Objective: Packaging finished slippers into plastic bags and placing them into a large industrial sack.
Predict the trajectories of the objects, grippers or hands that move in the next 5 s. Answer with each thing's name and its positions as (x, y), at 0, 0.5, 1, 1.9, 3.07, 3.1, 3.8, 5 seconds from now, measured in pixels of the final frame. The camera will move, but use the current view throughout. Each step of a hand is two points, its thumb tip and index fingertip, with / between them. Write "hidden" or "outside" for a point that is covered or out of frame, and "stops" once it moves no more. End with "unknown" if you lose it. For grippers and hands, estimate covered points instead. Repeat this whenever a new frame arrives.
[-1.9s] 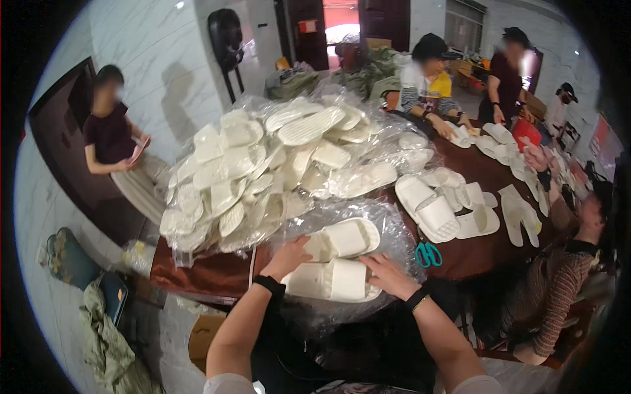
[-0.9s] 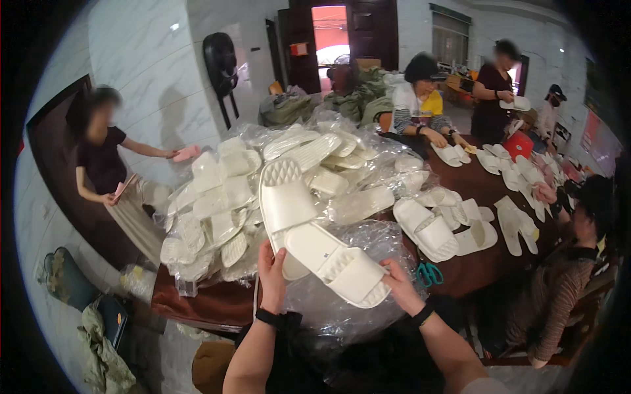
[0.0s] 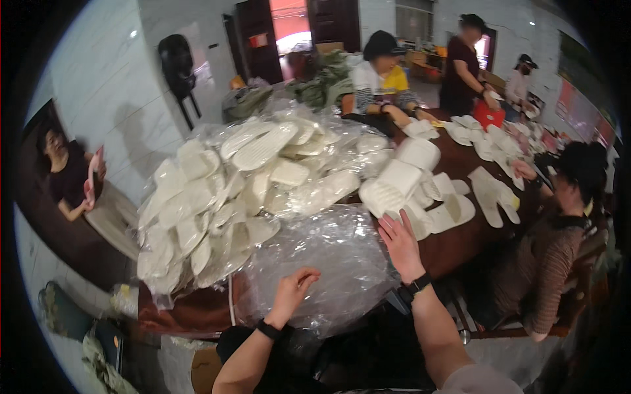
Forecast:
white slipper: (396, 182) (428, 178) stops
white slipper: (418, 160) (451, 185) stops
white slipper: hidden hidden (158, 255) (333, 232) (338, 287) (338, 287) (286, 296) (324, 276)
white slipper: hidden hidden (159, 276) (332, 284) (334, 252) (333, 252) (282, 257) (305, 250)
clear plastic bag: hidden hidden (156, 262) (307, 271) (317, 270) (317, 270) (313, 266) (325, 268)
left hand: (316, 277)/(319, 272) (209, 251)/(200, 240) (123, 251)/(129, 248) (233, 242)/(241, 230) (304, 297)/(301, 282) (305, 295)/(301, 280) (260, 292)/(258, 282) (303, 284)/(309, 264)
right hand: (399, 223)/(398, 209) (368, 245)/(358, 241) (364, 248)/(355, 244) (385, 235)/(385, 214) (368, 247)/(366, 237) (368, 247)/(365, 236) (374, 248)/(371, 235) (378, 242)/(378, 230)

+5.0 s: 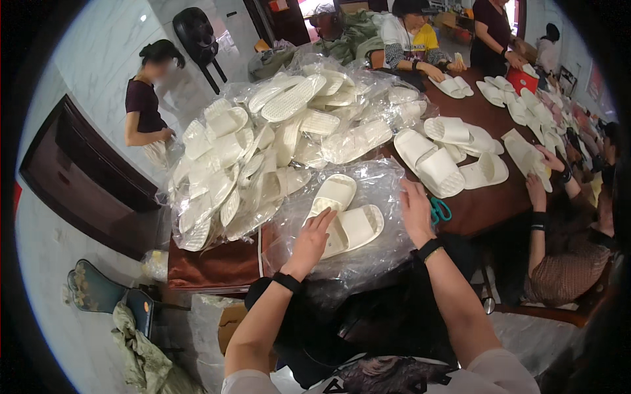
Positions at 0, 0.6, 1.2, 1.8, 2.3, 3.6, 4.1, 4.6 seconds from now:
white slipper: (350, 230) (351, 233) (351, 233) (351, 233) (351, 233) (351, 233) (379, 205) (348, 208)
white slipper: (330, 201) (331, 202) (331, 202) (331, 202) (331, 202) (331, 202) (334, 212) (324, 213)
clear plastic bag: (350, 219) (336, 230) stops
teal scissors: (439, 209) (426, 207) (439, 209) (336, 237) (415, 201) (444, 209) stops
left hand: (327, 236)/(334, 214) (325, 237)/(327, 230) (321, 220)/(319, 219) (317, 218)/(315, 215) (220, 244)/(222, 243) (279, 245)/(278, 235) (325, 232)/(313, 218) (323, 227)/(316, 217)
right hand: (404, 193)/(405, 181) (429, 216)/(433, 198) (434, 212)/(437, 204) (351, 217)/(338, 236) (421, 200)/(417, 186) (358, 223)/(339, 225) (394, 223)/(387, 213) (349, 222)/(354, 218)

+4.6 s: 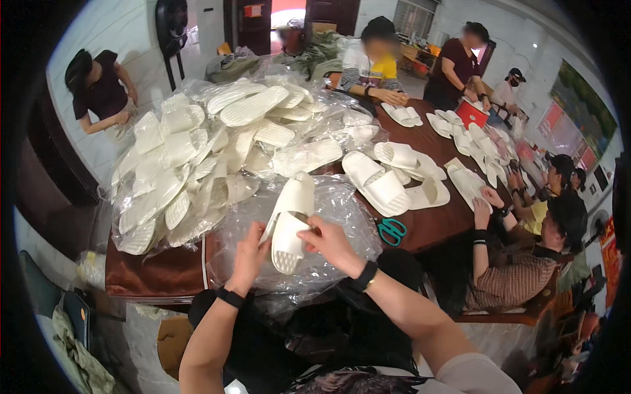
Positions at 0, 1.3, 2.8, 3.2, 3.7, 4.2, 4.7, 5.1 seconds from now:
white slipper: (293, 223) (434, 154) stops
clear plastic bag: hidden hidden (164, 202) (162, 201) (288, 234) (295, 238) stops
left hand: (272, 239)/(265, 228) (234, 254)/(228, 241) (186, 203)/(181, 199) (181, 195)/(177, 193) (314, 277)/(319, 260) (242, 243)/(224, 228) (229, 245)/(224, 237) (240, 251)/(254, 247)
right hand: (300, 234)/(304, 230) (345, 235)/(346, 213) (343, 228)/(345, 213) (340, 231)/(342, 216) (344, 222)/(345, 215) (349, 216)/(355, 219) (357, 202)/(359, 205) (360, 206)/(360, 205)

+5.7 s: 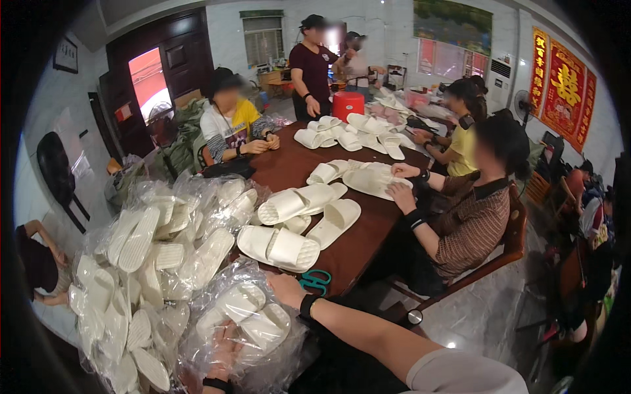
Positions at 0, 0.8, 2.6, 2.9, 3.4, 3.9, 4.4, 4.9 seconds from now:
white slipper: (232, 307) (208, 333) (225, 324) stops
white slipper: (259, 333) (236, 358) (251, 355) (251, 355) (251, 355) (251, 355) (252, 347) (262, 336)
clear plastic bag: (245, 320) (243, 321) (248, 332) stops
left hand: (243, 341)/(234, 324) (212, 354)/(208, 351) outside outside outside/(385, 392) (227, 353)/(225, 350) (229, 347)/(227, 336) (227, 343)/(223, 339)
right hand: (272, 282)/(272, 279) (273, 282)/(271, 275) (346, 393)/(338, 383) outside/(354, 393) (428, 389)/(414, 384) (290, 341)/(286, 338) (256, 334)/(249, 322) (303, 259)/(300, 255)

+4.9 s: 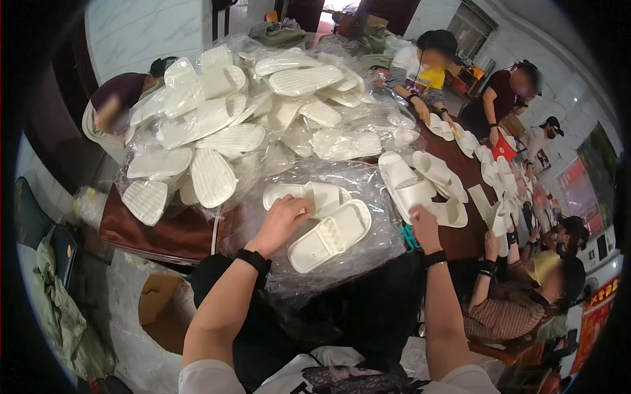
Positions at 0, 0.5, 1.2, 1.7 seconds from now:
teal scissors: (409, 235) (404, 237) (395, 234) (426, 242)
left hand: (308, 218)/(308, 212) (314, 228)/(312, 223) (302, 230)/(301, 226) (311, 233)/(309, 230)
right hand: (413, 214)/(414, 209) (402, 231)/(401, 223) (395, 236)/(398, 224) (426, 247)/(427, 235)

